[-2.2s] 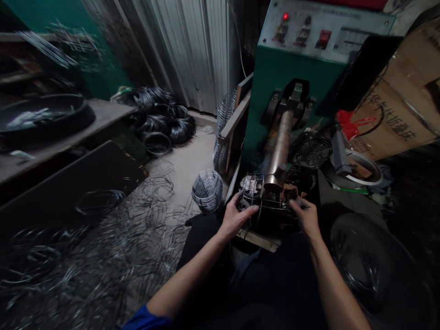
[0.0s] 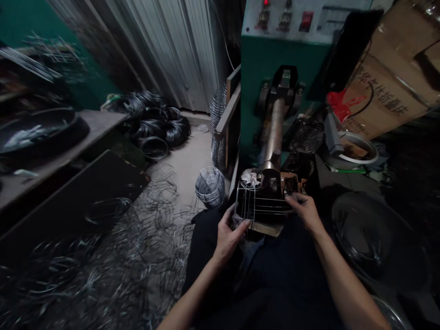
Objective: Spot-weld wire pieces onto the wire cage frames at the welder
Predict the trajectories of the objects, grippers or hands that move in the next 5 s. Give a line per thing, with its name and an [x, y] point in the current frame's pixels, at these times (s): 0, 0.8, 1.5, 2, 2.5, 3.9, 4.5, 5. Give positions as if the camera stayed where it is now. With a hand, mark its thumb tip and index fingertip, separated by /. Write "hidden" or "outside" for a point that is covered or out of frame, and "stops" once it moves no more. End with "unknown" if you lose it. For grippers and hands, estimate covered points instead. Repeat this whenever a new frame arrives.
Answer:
round wire cage frame: [247, 204] [253, 196] [250, 204] [241, 238] [241, 264] [252, 199] [254, 193] [254, 196]
left hand: [249, 220]/[238, 204] [257, 210]/[244, 195] [250, 218]/[241, 204] [222, 254]/[231, 217] [232, 241]/[234, 234] [255, 209]/[244, 192] [257, 204]/[246, 188] [258, 206]/[247, 191]
right hand: [286, 197]/[299, 207] [290, 188]/[302, 198] [298, 208]/[295, 215] [289, 233]/[282, 220] [285, 244]/[283, 237] [286, 193]/[299, 199] [287, 189]/[299, 194] [291, 194]/[293, 199]

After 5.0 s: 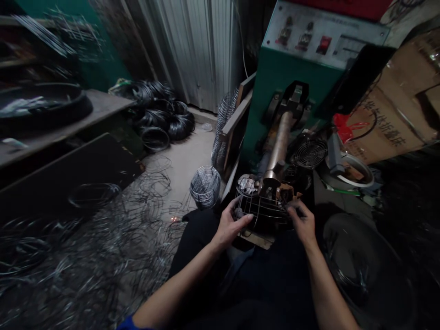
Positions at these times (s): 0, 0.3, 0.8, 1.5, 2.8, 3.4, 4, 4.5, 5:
round wire cage frame: [250, 204] [249, 201] [251, 196] [253, 195] [251, 271] [252, 277] stops
left hand: [253, 214]/[244, 197] [251, 212]/[241, 196] [252, 205]/[244, 191] [255, 200]/[245, 188] [250, 210]/[255, 205] [241, 203]/[247, 199] stops
right hand: [287, 207]/[289, 212] [278, 206]/[280, 213] [278, 199]/[283, 207] [281, 196]/[283, 203] [276, 215]/[271, 207] [272, 206]/[267, 201] [270, 203]/[265, 200] stops

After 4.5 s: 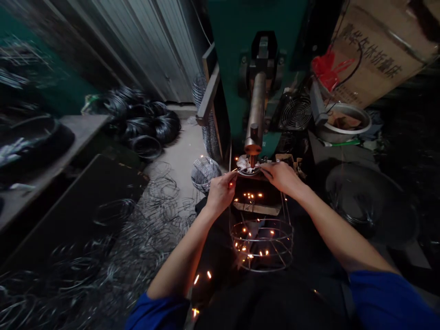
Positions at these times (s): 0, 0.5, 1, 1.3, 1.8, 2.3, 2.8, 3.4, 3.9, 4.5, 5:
round wire cage frame: [261, 237] [263, 237] [267, 237] [268, 216] [258, 213] [247, 201] [233, 195] [231, 184] [225, 179] stops
small wire piece: hidden hidden hidden hidden hidden [363, 229] [264, 183] [256, 172] [254, 168] [260, 166] hidden
left hand: [234, 179]/[239, 175] [234, 180]/[239, 176] [233, 220]/[244, 212] [259, 237]/[248, 219] [261, 231]/[243, 214] [249, 222]/[234, 208] [239, 217]/[223, 202] [236, 206]/[219, 193] [233, 203]/[215, 190] [230, 195]/[216, 179] [228, 196]/[213, 177]
right hand: [262, 171]/[257, 170] [263, 171]/[258, 169] [302, 185]/[297, 182] [321, 210]/[321, 201] [358, 276]/[362, 274] [358, 227]/[355, 228] [265, 190]/[258, 188] [260, 180]/[250, 177] [254, 176]/[245, 174] [262, 171]/[259, 171] [284, 172]/[281, 170]

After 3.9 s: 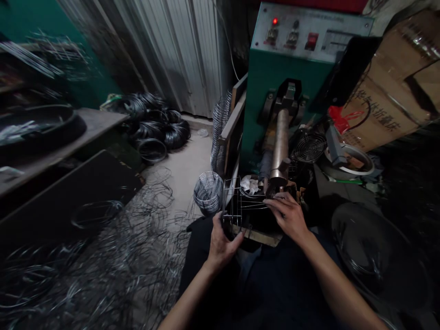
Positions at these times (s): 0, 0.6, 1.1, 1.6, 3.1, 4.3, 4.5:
round wire cage frame: [238, 204] [237, 200] [237, 200] [254, 274] [245, 230] [238, 200] [238, 199]
small wire piece: hidden hidden hidden hidden [276, 223] [270, 195] [269, 194]
left hand: [241, 230]/[224, 212] [240, 221]/[227, 201] [238, 222]/[224, 198] [245, 301]/[238, 262] [233, 228]/[234, 222] [229, 204]/[228, 198] [229, 202]/[229, 197]
right hand: [270, 206]/[262, 202] [277, 201]/[274, 200] [300, 206]/[296, 203] [369, 326]/[366, 328] [279, 232]/[271, 227] [270, 205]/[264, 199] [271, 204]/[267, 200]

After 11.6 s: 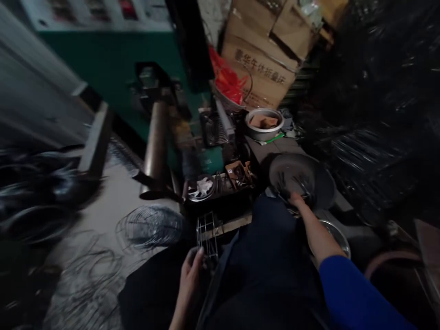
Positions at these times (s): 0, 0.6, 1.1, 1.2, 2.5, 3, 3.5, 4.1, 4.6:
round wire cage frame: [207, 237] [225, 241] [202, 252] [199, 253] [175, 234] [169, 230] [172, 223] [169, 212] [169, 208]
long bent wire piece: hidden [306, 184] [293, 168] [283, 172] [200, 219] [195, 214] [192, 209] [195, 203] [196, 200]
left hand: [203, 249]/[203, 254] [229, 255]/[222, 246] [204, 266]/[199, 252] [201, 266]/[195, 252] [175, 249]/[166, 235] [167, 243]/[161, 229] [173, 234]/[165, 223] [171, 222]/[163, 213] [171, 218]/[165, 209]
right hand: [286, 198]/[289, 196] [310, 182]/[312, 181] [300, 169]/[300, 170] [293, 171]/[294, 174] [208, 213]/[221, 214] [205, 207]/[218, 207] [200, 205]/[214, 206] [200, 198]/[213, 198] [200, 194]/[215, 194]

